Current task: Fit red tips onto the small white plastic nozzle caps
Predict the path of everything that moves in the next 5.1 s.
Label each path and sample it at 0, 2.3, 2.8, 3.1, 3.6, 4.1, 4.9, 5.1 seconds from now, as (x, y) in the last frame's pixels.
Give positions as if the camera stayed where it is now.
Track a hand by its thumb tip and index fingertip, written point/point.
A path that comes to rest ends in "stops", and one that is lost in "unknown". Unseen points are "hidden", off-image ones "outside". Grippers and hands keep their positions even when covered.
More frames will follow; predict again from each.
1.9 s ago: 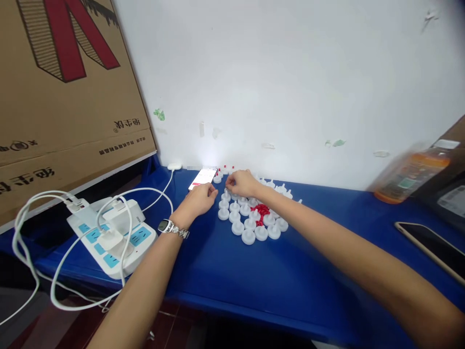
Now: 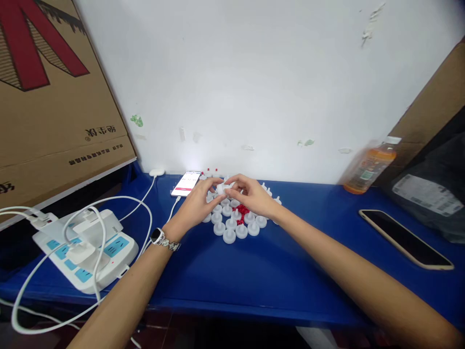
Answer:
white plastic nozzle cap: hidden (236, 192) (219, 191) (219, 187) (204, 176) (207, 190) hidden hidden
left hand: (226, 194)/(225, 182) (236, 198)/(237, 188) (226, 197)/(227, 186) (226, 192)/(225, 180) (206, 186)/(200, 175) (204, 195)/(203, 195) (204, 191)/(207, 190) (208, 186)/(207, 181)

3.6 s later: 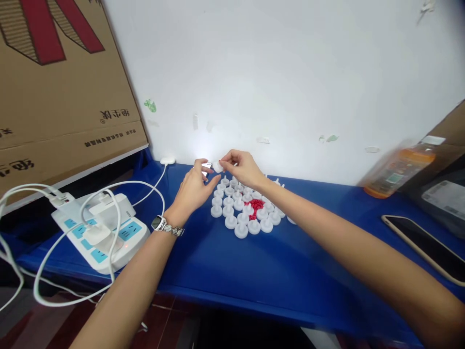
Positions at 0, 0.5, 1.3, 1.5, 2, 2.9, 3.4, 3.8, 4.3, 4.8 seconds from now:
white plastic nozzle cap: (217, 167) (217, 181) hidden hidden hidden hidden hidden hidden hidden hidden
white plastic nozzle cap: hidden hidden hidden hidden (251, 188) (237, 178) (227, 176) hidden hidden hidden
left hand: (219, 177)/(212, 165) (214, 186)/(214, 186) (215, 182)/(218, 181) (221, 177)/(219, 172) (254, 195)/(254, 181) (240, 187)/(237, 171) (221, 185)/(219, 180) (221, 183)/(223, 179) (224, 181)/(226, 177) (232, 179)/(227, 169)
right hand: (221, 164)/(221, 166) (219, 173)/(219, 177) (221, 160)/(223, 159) (228, 162)/(229, 163) (258, 180)/(263, 193) (248, 179)/(245, 177) (229, 169)/(228, 170) (228, 162)/(233, 159) (233, 163)/(237, 160) (233, 167)/(233, 170)

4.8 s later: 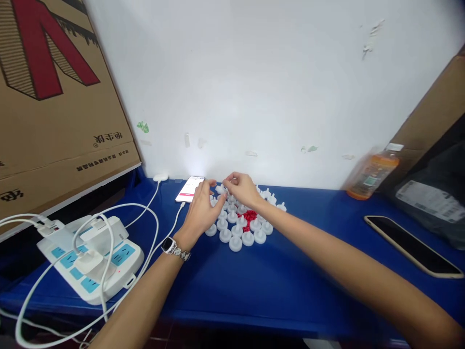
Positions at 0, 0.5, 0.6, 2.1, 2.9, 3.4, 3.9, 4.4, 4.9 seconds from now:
white plastic nozzle cap: hidden (241, 201) (243, 200) (236, 199) (213, 192) hidden hidden hidden hidden
left hand: (224, 194)/(219, 184) (245, 207)/(244, 194) (246, 208)/(248, 195) (240, 205)/(241, 194) (211, 195)/(209, 190) (230, 201)/(229, 200) (233, 202)/(233, 205) (231, 203)/(232, 206) (236, 201)/(234, 202)
right hand: (225, 181)/(225, 184) (247, 195)/(254, 206) (247, 191)/(257, 206) (253, 205)/(259, 207) (215, 187)/(213, 188) (234, 194)/(234, 195) (240, 203)/(239, 204) (238, 206)/(239, 208) (241, 217)/(244, 217)

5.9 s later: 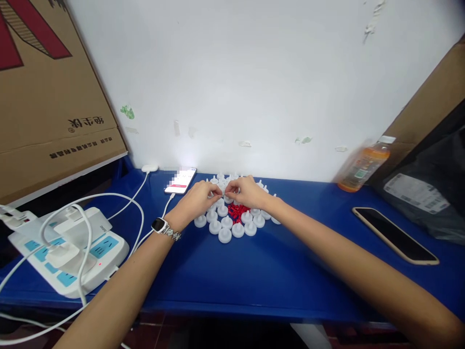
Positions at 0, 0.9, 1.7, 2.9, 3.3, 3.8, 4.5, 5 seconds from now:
white plastic nozzle cap: hidden hidden hidden hidden hidden (241, 229) (240, 238) (244, 230)
left hand: (220, 196)/(223, 197) (248, 238)/(238, 196) (244, 232)/(231, 195) (251, 217)/(238, 189) (250, 220)/(238, 192) (255, 240)/(243, 227) (250, 249)/(240, 238) (252, 233)/(245, 230)
right hand: (227, 194)/(227, 198) (241, 182)/(237, 184) (230, 196)/(228, 199) (248, 204)/(241, 196) (252, 205)/(248, 198) (246, 222)/(247, 224) (244, 214)/(245, 213) (252, 214)/(248, 215)

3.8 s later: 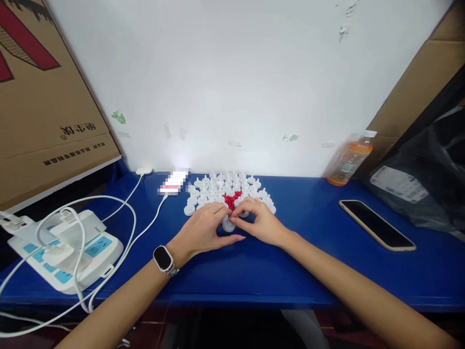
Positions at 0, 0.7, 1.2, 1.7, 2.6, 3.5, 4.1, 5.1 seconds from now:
white plastic nozzle cap: (228, 225) (227, 234) (232, 226) (230, 226) (228, 213) (246, 216) hidden hidden
left hand: (240, 235)/(230, 223) (236, 243)/(228, 233) (238, 229)/(234, 226) (239, 234)/(228, 229) (236, 215)/(231, 212) (228, 212)/(226, 206) (223, 215)/(227, 214) (228, 210)/(228, 221)
right hand: (233, 219)/(233, 220) (232, 211)/(233, 210) (237, 211)/(234, 211) (230, 217)/(232, 219) (236, 201)/(242, 207) (245, 209)/(249, 212) (234, 212)/(237, 211) (234, 209)/(237, 209)

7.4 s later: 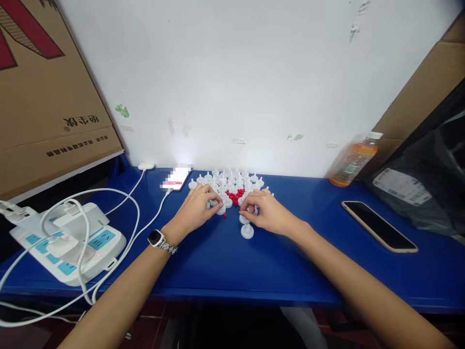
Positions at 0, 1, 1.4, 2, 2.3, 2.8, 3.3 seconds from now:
white plastic nozzle cap: (220, 208) (221, 202) (223, 201) (226, 204) (229, 208) (232, 204) (238, 222)
small red tip: hidden hidden (229, 195) (234, 198) (229, 195) (231, 195) (239, 216)
left hand: (224, 204)/(222, 204) (230, 203)/(230, 202) (232, 204)/(232, 200) (232, 209)/(230, 205) (238, 210)/(230, 210) (231, 213)/(231, 186) (231, 205)/(231, 202)
right hand: (241, 213)/(243, 215) (239, 205)/(244, 208) (233, 198)/(233, 201) (234, 197)/(238, 200) (231, 198)/(237, 203) (234, 200)/(239, 204) (242, 224)/(244, 217)

